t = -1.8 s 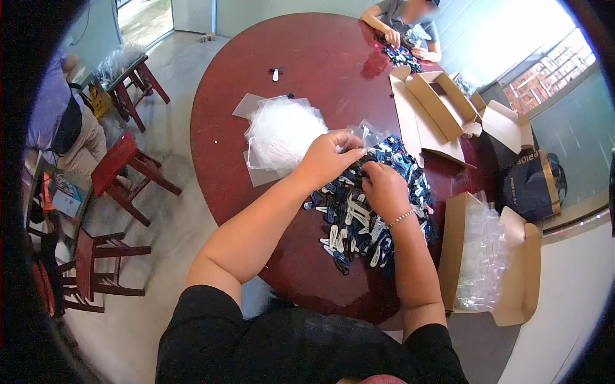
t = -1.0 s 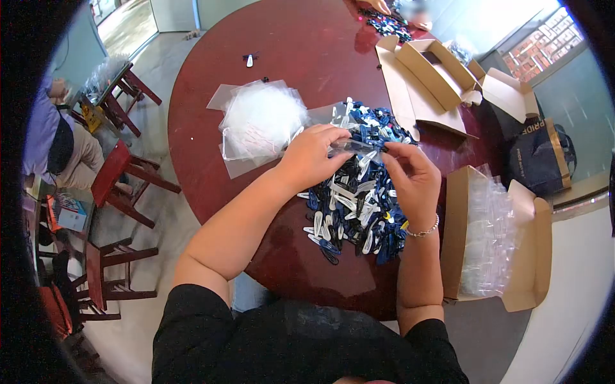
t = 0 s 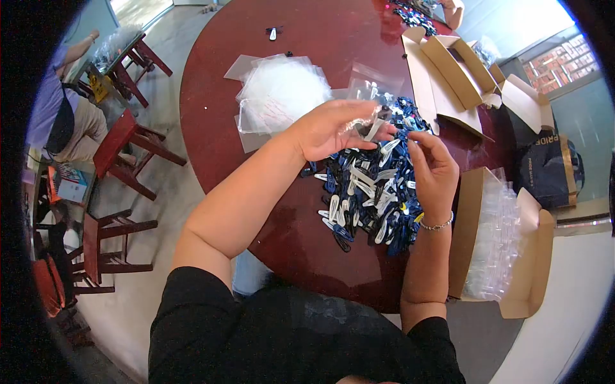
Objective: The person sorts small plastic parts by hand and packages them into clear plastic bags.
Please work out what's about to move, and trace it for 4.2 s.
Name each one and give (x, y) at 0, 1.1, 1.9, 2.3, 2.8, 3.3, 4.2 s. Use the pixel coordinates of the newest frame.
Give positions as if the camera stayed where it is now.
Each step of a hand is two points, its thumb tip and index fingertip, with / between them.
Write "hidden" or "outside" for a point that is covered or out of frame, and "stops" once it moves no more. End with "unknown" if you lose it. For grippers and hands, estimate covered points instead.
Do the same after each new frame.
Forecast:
clear plastic bag: (371, 101) (398, 138) (408, 151) (503, 223) (504, 229) hidden hidden
clear plastic bag: (348, 98) (348, 98) (348, 98) (348, 98) (348, 98) (348, 98) (402, 119)
left hand: (365, 97)/(386, 113) (381, 167)/(401, 146) (381, 180)/(399, 165) (388, 163)/(396, 155) (387, 154)/(394, 148) (392, 228)/(381, 222) (384, 118)/(370, 92)
right hand: (413, 145)/(413, 134) (413, 149)/(413, 139) (413, 165)/(412, 160) (514, 227)/(513, 226) (513, 232)/(521, 227) (385, 142)/(390, 130) (429, 125)/(421, 121)

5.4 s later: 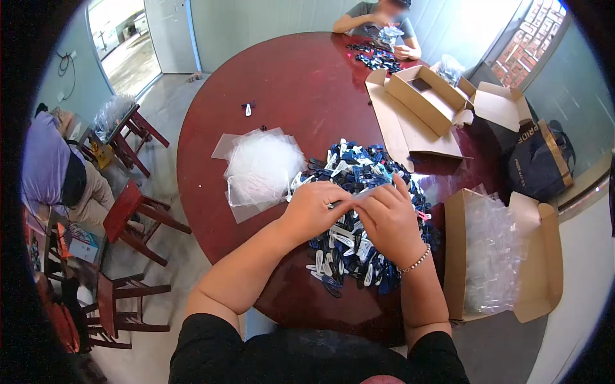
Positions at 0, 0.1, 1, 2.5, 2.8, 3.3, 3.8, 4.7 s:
clear plastic bag: (363, 195) (357, 196) (359, 202) (317, 158) (318, 164) (322, 168) (305, 143) (311, 141)
left hand: (351, 205)/(351, 199) (355, 207)/(355, 199) (337, 215)/(353, 184) (316, 177)/(306, 165) (321, 182)/(310, 169) (324, 185)/(314, 173) (311, 163)/(299, 156) (310, 160)/(298, 154)
right hand: (362, 207)/(360, 196) (361, 207)/(359, 198) (337, 236)/(330, 212) (314, 261)/(305, 234) (336, 230)/(330, 212) (385, 194)/(388, 187) (309, 246)/(302, 223) (328, 200)/(329, 190)

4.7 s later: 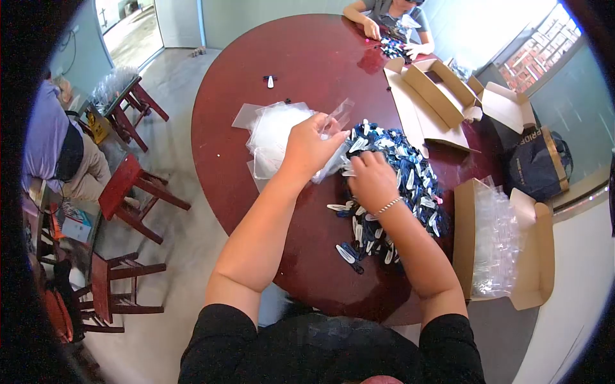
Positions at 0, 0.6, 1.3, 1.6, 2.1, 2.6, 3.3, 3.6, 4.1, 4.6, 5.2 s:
clear plastic bag: (336, 118) (355, 137) (353, 138) (353, 140) (360, 155) (362, 155) (366, 159) (370, 168) (379, 177) (373, 169) (384, 188)
black snap hair clip: hidden hidden hidden hidden hidden hidden (396, 173) (410, 170) (406, 175) (417, 175) (410, 174)
left hand: (346, 135)/(333, 128) (357, 153)/(346, 148) (357, 152)/(347, 141) (358, 154)/(348, 145) (366, 168)/(356, 159) (365, 169)/(356, 159) (367, 173)/(360, 159) (369, 178)/(365, 163) (369, 184)/(371, 163) (373, 187)/(371, 168) (387, 210)/(390, 189)
right hand: (354, 176)/(356, 167) (415, 195)/(419, 188) (358, 172)/(352, 159) (371, 178)/(370, 176) (412, 190)/(412, 183) (383, 184)/(369, 176) (395, 177)/(395, 171) (412, 175)/(409, 165) (406, 184)/(405, 172) (415, 181)/(417, 169) (412, 180)/(411, 165)

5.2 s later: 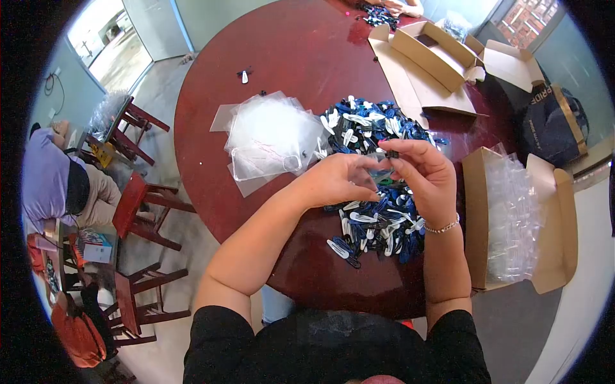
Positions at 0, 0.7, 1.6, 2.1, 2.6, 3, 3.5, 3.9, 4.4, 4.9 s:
clear plastic bag: (371, 173) (369, 158) (319, 116) (323, 119) (354, 149) (357, 157) (330, 122) (332, 119) (351, 136) (360, 139)
black snap hair clip: (392, 155) (384, 154) (313, 152) hidden hidden hidden hidden hidden hidden hidden
white snap hair clip: hidden hidden hidden (363, 151) (387, 149) (371, 153) hidden hidden hidden hidden
left hand: (375, 199)/(379, 172) (373, 190)/(376, 171) (332, 123)/(334, 122) (334, 126)/(337, 128) (362, 173)/(363, 154) (361, 184)/(366, 162) (346, 144)/(343, 132) (346, 142)/(341, 134) (354, 159)/(347, 146) (366, 164)/(366, 159)
right hand: (396, 161)/(392, 144) (393, 159)/(389, 145) (357, 171)/(345, 160) (363, 161)/(366, 158) (382, 154)/(381, 144) (378, 151)/(376, 142) (374, 156)/(374, 148) (360, 174)/(357, 170) (372, 150)/(374, 141) (384, 142)/(384, 122)

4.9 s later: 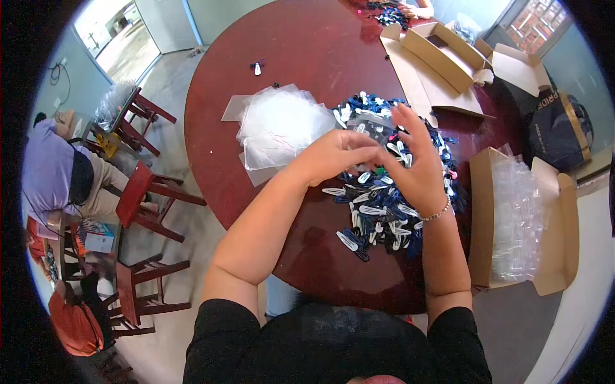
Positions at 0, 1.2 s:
clear plastic bag: (371, 134) (520, 240)
right hand: (398, 136)/(399, 117) (519, 255)/(527, 249)

